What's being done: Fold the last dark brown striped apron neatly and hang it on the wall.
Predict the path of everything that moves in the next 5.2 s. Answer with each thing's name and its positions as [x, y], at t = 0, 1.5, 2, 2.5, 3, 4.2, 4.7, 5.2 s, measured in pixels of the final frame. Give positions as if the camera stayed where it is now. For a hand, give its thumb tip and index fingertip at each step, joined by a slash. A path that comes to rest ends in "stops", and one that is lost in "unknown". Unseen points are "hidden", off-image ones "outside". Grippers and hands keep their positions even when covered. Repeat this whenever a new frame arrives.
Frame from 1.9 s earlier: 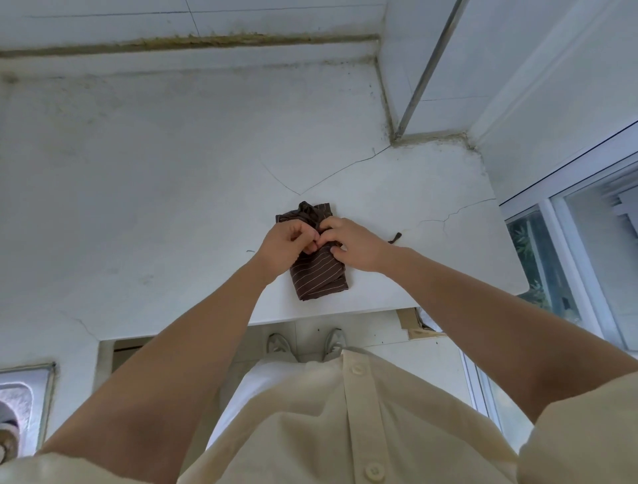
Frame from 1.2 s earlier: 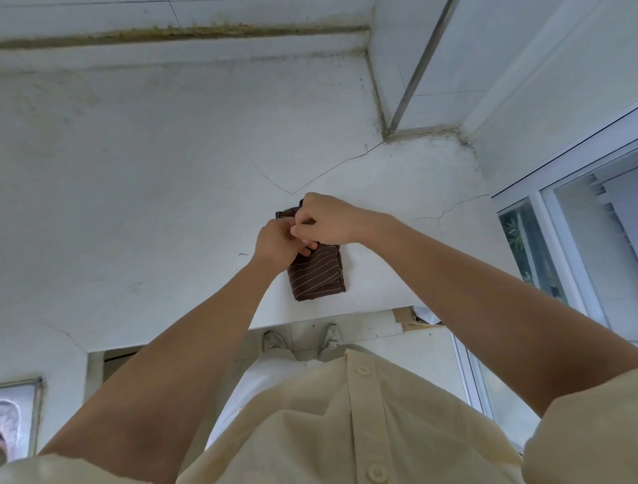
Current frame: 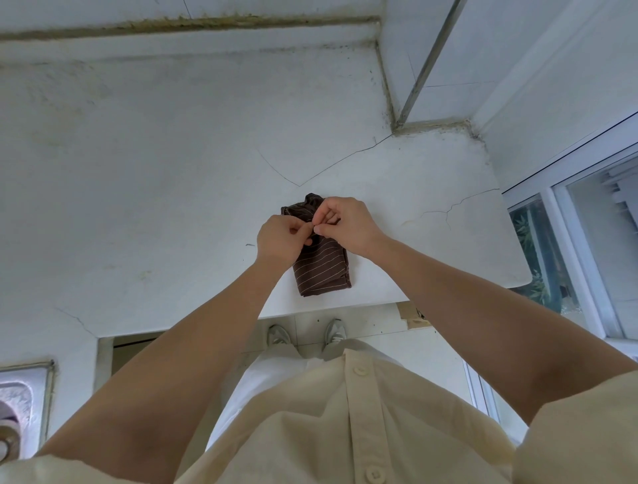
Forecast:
folded dark brown striped apron: [318, 250] [308, 248] [311, 250] [313, 251] [311, 243] [310, 244] stops
left hand: [311, 224]/[313, 236] [290, 235]/[305, 242] [313, 232]/[306, 235] [310, 233]/[302, 235] [311, 228]/[304, 231] [308, 235]/[300, 225] [303, 233]/[299, 219] [299, 235]/[307, 229]
right hand: [318, 231]/[316, 224] [333, 224]/[316, 224] [308, 230]/[305, 224] [320, 229]/[312, 229] [318, 229]/[319, 227] [307, 225]/[314, 238] [313, 220]/[322, 232] [320, 220]/[326, 234]

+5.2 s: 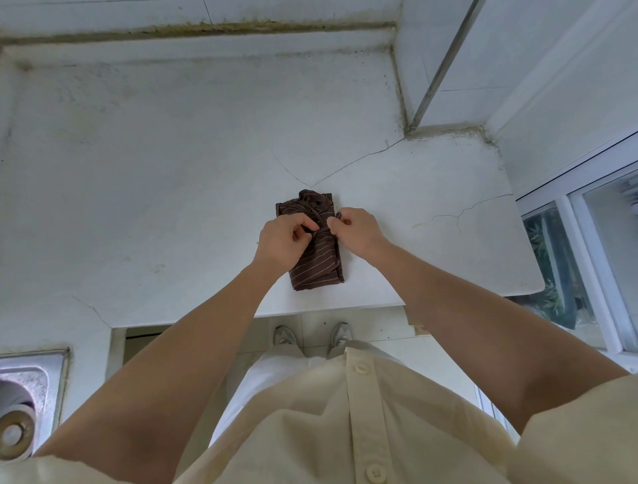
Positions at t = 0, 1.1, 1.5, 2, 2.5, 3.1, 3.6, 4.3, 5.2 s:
folded dark brown striped apron: [315, 242] [319, 230] [341, 232] [380, 259] [526, 237] outside outside outside hidden
left hand: [309, 234]/[317, 229] [319, 212]/[316, 229] [337, 245]/[338, 229] [386, 255]/[379, 244] [528, 213]/[523, 216] outside outside outside unknown
right hand: [330, 221]/[335, 234] [326, 226]/[325, 227] [354, 235]/[351, 244] [390, 272]/[383, 260] [552, 238]/[543, 222] outside outside outside unknown

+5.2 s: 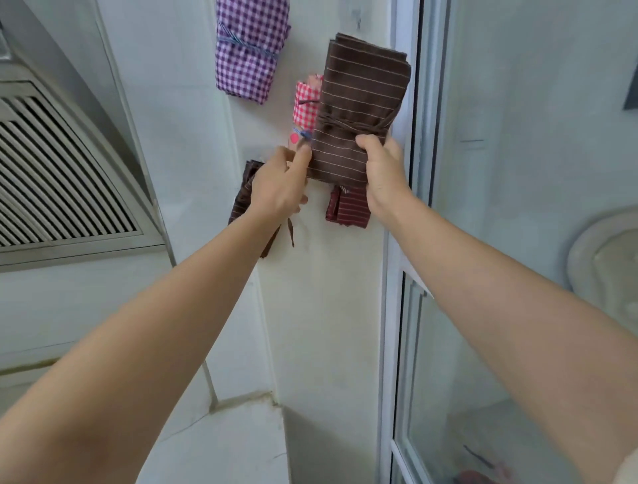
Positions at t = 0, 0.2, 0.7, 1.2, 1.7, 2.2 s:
folded dark brown striped apron: [356, 113] [359, 74] outside outside [366, 24] [368, 25]
left hand: [308, 139]/[305, 162] [321, 106]/[316, 127] [345, 12]/[333, 32] [343, 12]/[330, 11] [346, 22]/[329, 16] [342, 30]/[332, 13]
right hand: [355, 136]/[353, 127] [360, 101]/[356, 93] [380, 23]/[368, 25] [371, 22]/[373, 24] [371, 44]/[369, 37] [374, 61]/[368, 71]

